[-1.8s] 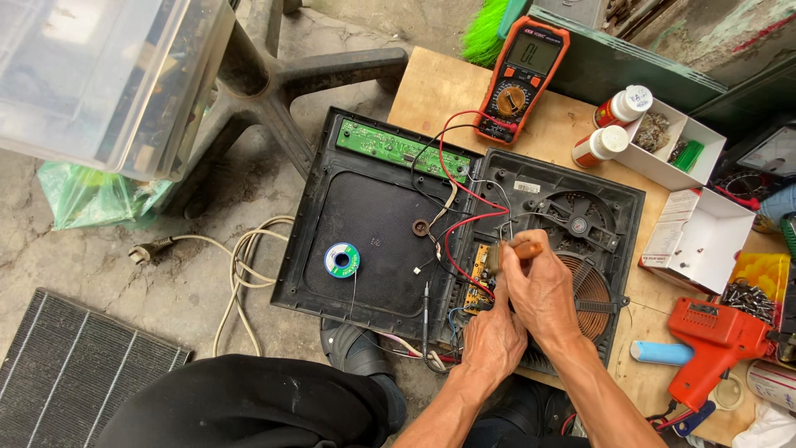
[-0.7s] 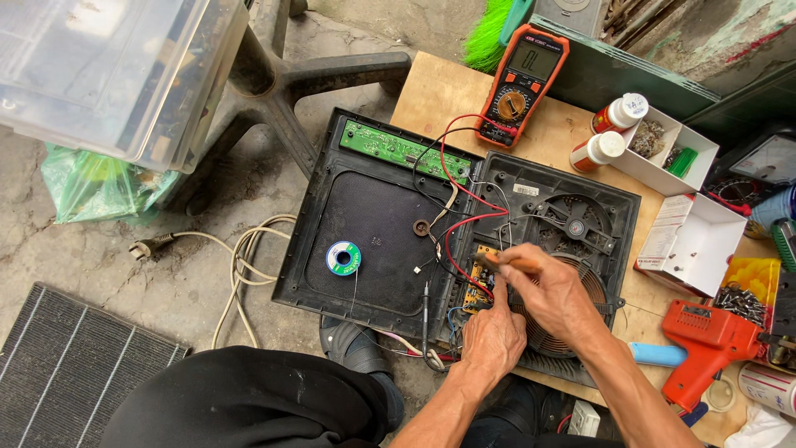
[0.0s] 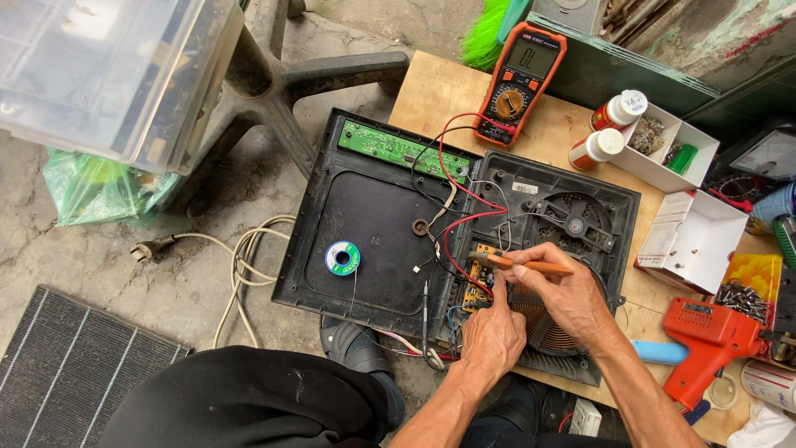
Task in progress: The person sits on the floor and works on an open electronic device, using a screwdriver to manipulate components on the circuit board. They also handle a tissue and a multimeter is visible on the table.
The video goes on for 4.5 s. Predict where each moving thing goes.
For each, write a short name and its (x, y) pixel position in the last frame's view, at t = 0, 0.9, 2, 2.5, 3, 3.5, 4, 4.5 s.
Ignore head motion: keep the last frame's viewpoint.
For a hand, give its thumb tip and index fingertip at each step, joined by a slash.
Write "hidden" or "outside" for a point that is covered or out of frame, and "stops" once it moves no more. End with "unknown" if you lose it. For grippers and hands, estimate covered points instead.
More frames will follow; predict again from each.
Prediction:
wooden-handled paintbrush: (522, 264) (558, 255) (713, 304) (706, 332) (676, 332) stops
large white tissue sheet: (767, 431) (767, 431) (767, 431) (767, 431) (767, 431) (757, 425) outside (744, 405)
left hand: (512, 316)/(493, 269) (491, 272)/(501, 264) (495, 246)/(497, 248) (584, 268)/(567, 292) (624, 301)/(630, 278) (666, 340)/(668, 331) outside/(763, 388) (684, 360)/(685, 370)
right hand: (517, 270)/(512, 264) (552, 261)/(555, 247) (692, 310)/(692, 294) (706, 370)/(723, 342) outside (742, 439)/(735, 438) outside/(753, 440) (787, 440)/(710, 399)

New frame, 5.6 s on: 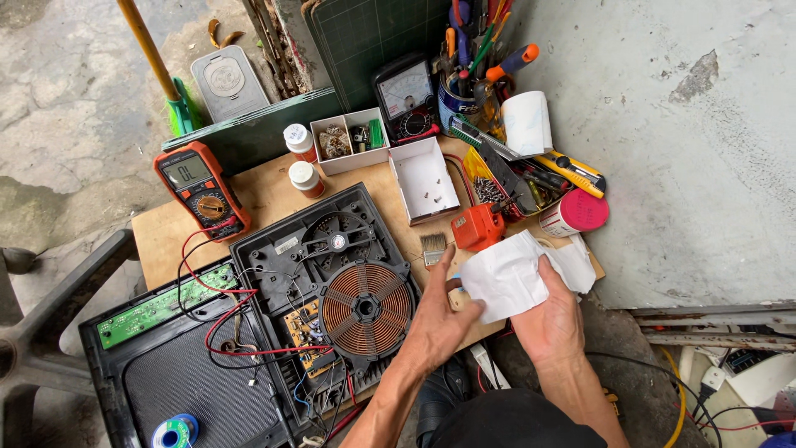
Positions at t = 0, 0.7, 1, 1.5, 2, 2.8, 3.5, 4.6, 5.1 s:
large white tissue sheet: (522, 274) (540, 276) (531, 279) (560, 276) (592, 257) (581, 259) stops
torn piece of white tissue: hidden hidden hidden (496, 307) (419, 313) (408, 305) (400, 305) hidden hidden
toilet paper roll: (526, 123) (526, 123) (526, 123) (526, 123) (526, 123) (526, 123) (536, 75) outside outside
left hand: (480, 303)/(451, 248) (516, 312)/(508, 288) (498, 294)/(496, 291) (497, 303)/(494, 299) (416, 316)/(420, 308) (407, 316)/(404, 313) (399, 316)/(395, 315) unknown
right hand: (543, 248)/(527, 241) (553, 260)/(539, 251) (552, 264)/(541, 250) (575, 265)/(575, 254) (587, 251)/(596, 247) (546, 131)/(573, 121) (525, 95)/(566, 78) (547, 18)/(577, 7) (543, 151)/(543, 151)

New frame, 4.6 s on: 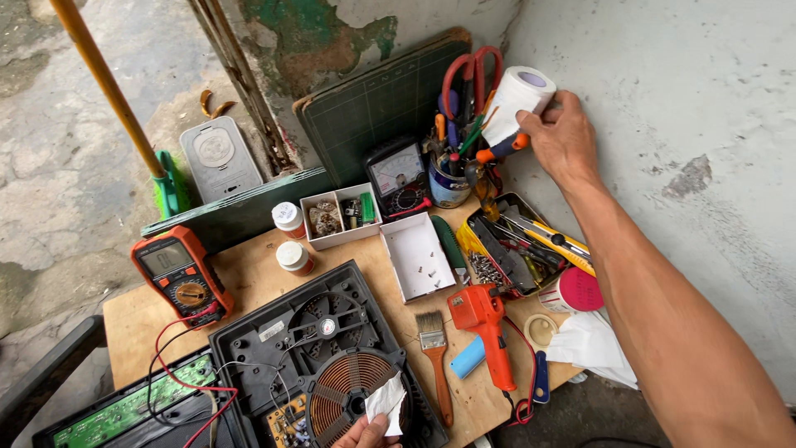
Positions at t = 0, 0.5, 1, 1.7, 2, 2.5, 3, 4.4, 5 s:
torn piece of white tissue: hidden hidden (386, 404) (376, 395) (334, 393) outside outside outside outside
metal tweezers: hidden hidden hidden (588, 183) (591, 236) outside outside outside outside
right hand: (526, 114)/(553, 102) (531, 229)/(531, 228) (499, 230)/(507, 232) (605, 169)/(602, 173) (572, 194)/(566, 181) outside outside outside outside

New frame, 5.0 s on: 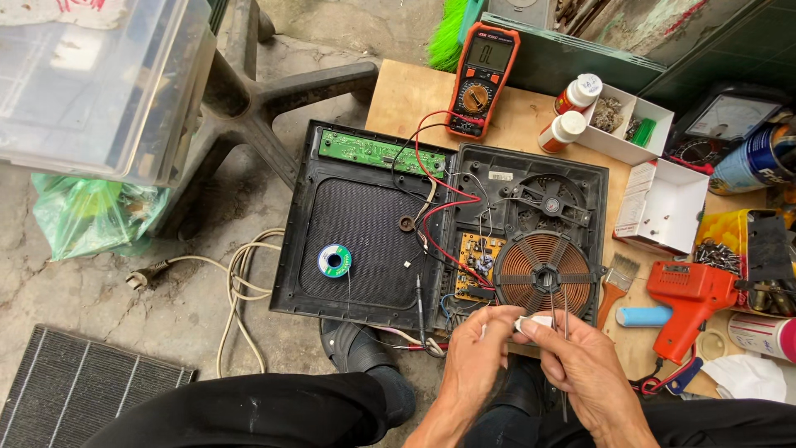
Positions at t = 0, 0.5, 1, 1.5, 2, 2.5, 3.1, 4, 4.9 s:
torn piece of white tissue: (522, 324) (453, 314) (453, 312) (461, 326) (455, 320) (459, 302) (449, 302) (468, 295) (482, 294)
metal tweezers: (560, 326) (544, 344) (517, 326) (514, 325) (548, 344) (538, 299) (535, 313) (522, 261) (533, 267)
tiny white tissue wad: hidden (492, 293) (493, 294) (499, 304) (479, 298) (488, 267) (483, 281) (490, 254) (488, 254)
left hand: (511, 323)/(525, 318) (481, 297)/(484, 296) (482, 291)/(487, 290) (496, 304)/(505, 299) (486, 294)/(487, 299) (484, 280)/(493, 279) (477, 275)/(480, 283) (477, 278)/(476, 266) (490, 285)/(480, 264)
right hand: (528, 322)/(530, 325) (535, 316)/(512, 323) (515, 330)/(505, 304) (523, 335)/(509, 329) (530, 349)/(521, 318) (519, 293)/(517, 288) (506, 305)/(511, 297) (507, 256)/(512, 258) (509, 259)/(513, 261)

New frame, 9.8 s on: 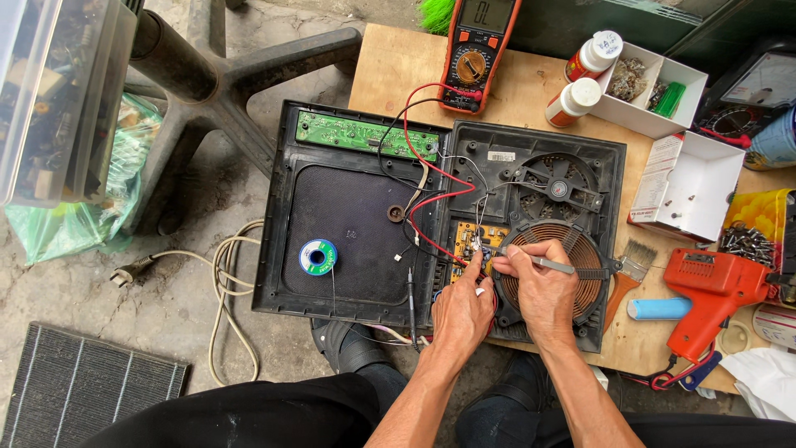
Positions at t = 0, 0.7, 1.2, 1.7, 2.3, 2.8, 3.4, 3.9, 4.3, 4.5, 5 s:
metal tweezers: (532, 260) (525, 262) (530, 254) (534, 252) (529, 250) (542, 252) (537, 244) (544, 247) (540, 248) (538, 251) (529, 251)

